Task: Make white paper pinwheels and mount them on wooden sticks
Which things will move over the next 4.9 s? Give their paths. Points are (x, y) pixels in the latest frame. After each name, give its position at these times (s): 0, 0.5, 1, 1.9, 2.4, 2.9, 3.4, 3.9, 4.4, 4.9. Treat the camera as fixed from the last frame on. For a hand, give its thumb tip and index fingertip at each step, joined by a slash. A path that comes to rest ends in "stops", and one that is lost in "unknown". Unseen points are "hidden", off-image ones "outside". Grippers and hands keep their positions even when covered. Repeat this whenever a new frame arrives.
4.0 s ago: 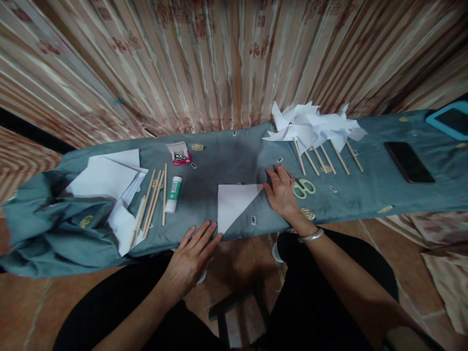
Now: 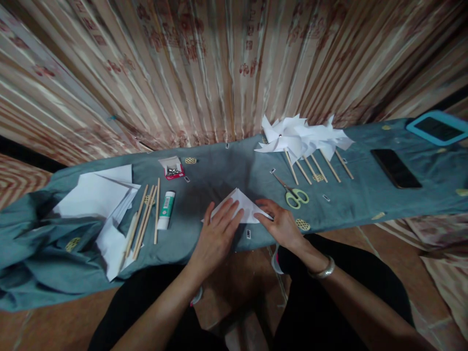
left hand: (234, 227)/(243, 211) (253, 246)/(247, 215) (256, 246)/(246, 212) (256, 245)/(245, 213) (254, 244)/(244, 212) (242, 245)/(237, 215) (234, 246)/(232, 217) (221, 253)/(214, 223) stops
right hand: (256, 213)/(255, 203) (256, 209)/(255, 199) (255, 206)/(254, 197) (248, 214)/(251, 197) (247, 215)/(252, 194) (245, 215)/(250, 194) (239, 215)/(249, 197) (266, 216)/(267, 197) (276, 217)/(269, 201) (252, 210)/(251, 203)

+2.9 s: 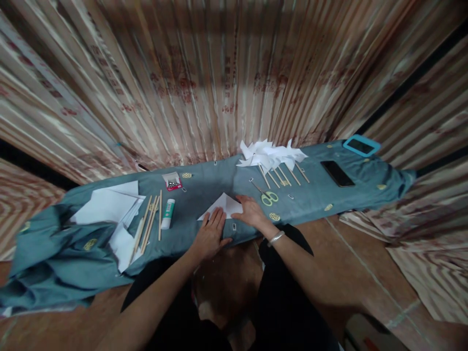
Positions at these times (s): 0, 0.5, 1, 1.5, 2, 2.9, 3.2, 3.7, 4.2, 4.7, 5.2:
white square paper sheet: (224, 205) (223, 205) (226, 209) (227, 210) (224, 210) (225, 190) (218, 200) (223, 205) (227, 197) (221, 195) (217, 194)
left hand: (230, 237)/(225, 214) (225, 239)/(222, 216) (214, 245)/(207, 222) (214, 245)/(207, 223) (214, 242)/(207, 223) (197, 219)/(196, 213) (201, 198)/(207, 198) (212, 200)/(213, 201) (214, 198)/(219, 196) (222, 202)/(218, 199) (209, 198)/(205, 194)
right hand: (232, 214)/(235, 198) (227, 214)/(234, 200) (248, 214)/(248, 199) (256, 214)/(250, 202) (237, 209)/(236, 205) (241, 202)/(241, 202) (234, 212)/(231, 213) (237, 204)/(240, 193) (237, 198)/(239, 202) (231, 197)/(231, 198) (238, 192)/(236, 197)

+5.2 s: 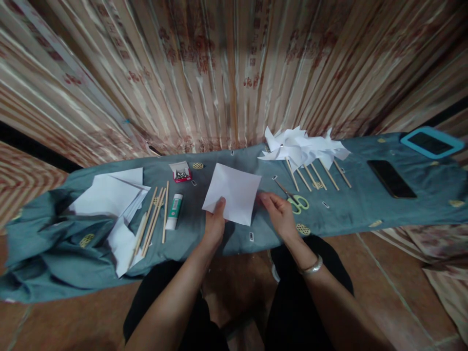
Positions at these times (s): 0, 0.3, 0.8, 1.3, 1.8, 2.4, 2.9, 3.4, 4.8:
white square paper sheet: (233, 193) (224, 189) (216, 185) (199, 177) (209, 180) (214, 180) stops
green-handled scissors: (292, 199) (292, 197) (283, 201) (255, 222) (251, 226) (250, 223) stops
left hand: (224, 197)/(218, 191) (226, 200)/(220, 191) (225, 197)/(217, 190) (211, 188)/(199, 177) (218, 191)/(209, 182) (222, 193)/(215, 184) (224, 194)/(216, 183) (224, 195)/(216, 183) (224, 194)/(217, 188)
right hand: (262, 196)/(256, 199) (292, 200)/(288, 194) (289, 207)/(289, 200) (253, 233)/(248, 221) (246, 233)/(240, 225) (245, 231)/(240, 226) (246, 231)/(240, 227) (245, 233)/(240, 227) (244, 234)/(240, 226)

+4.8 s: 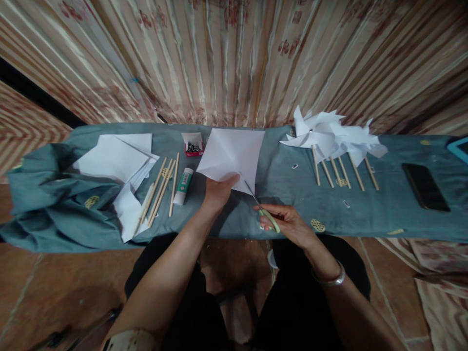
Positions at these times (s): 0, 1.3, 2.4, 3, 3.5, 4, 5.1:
white square paper sheet: (233, 158) (237, 160) (240, 161) (242, 164) (243, 163) (246, 164) (247, 166)
left hand: (240, 175)/(232, 167) (243, 177)/(235, 166) (245, 178)/(238, 168) (246, 180)/(239, 169) (246, 180)/(238, 170) (249, 182)/(242, 174) (250, 184)/(245, 176)
right hand: (258, 220)/(252, 211) (258, 221)/(252, 211) (259, 219)/(253, 210) (259, 217)/(252, 209) (258, 218)/(253, 209) (259, 217)/(257, 210) (258, 215)/(257, 198)

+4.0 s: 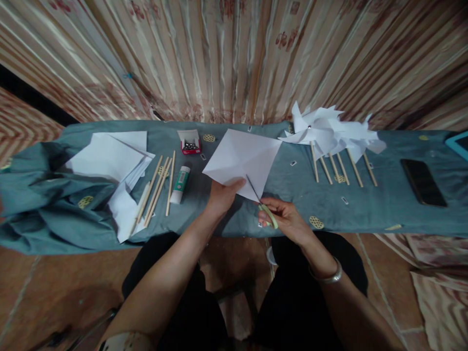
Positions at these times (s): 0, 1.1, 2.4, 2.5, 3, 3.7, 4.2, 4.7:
right hand: (257, 215)/(255, 208) (255, 213)/(255, 196) stops

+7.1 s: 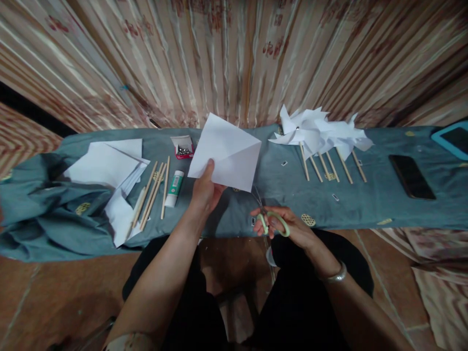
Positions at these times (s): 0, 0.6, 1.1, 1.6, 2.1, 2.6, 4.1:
white square paper sheet: (225, 154) (232, 159) (231, 158) (231, 158) (230, 158) (230, 158) (237, 162)
left hand: (213, 159)/(214, 156) (219, 163)/(222, 161) (219, 163)/(221, 162) (219, 163)/(221, 161) (218, 163)/(220, 160) (218, 162)/(218, 159) (225, 166)/(228, 164)
right hand: (266, 216)/(252, 217) (260, 217)/(248, 216) (260, 217)/(248, 215) (258, 219)/(249, 216) (258, 220)/(249, 216) (255, 221)/(249, 216) (255, 216)/(250, 212)

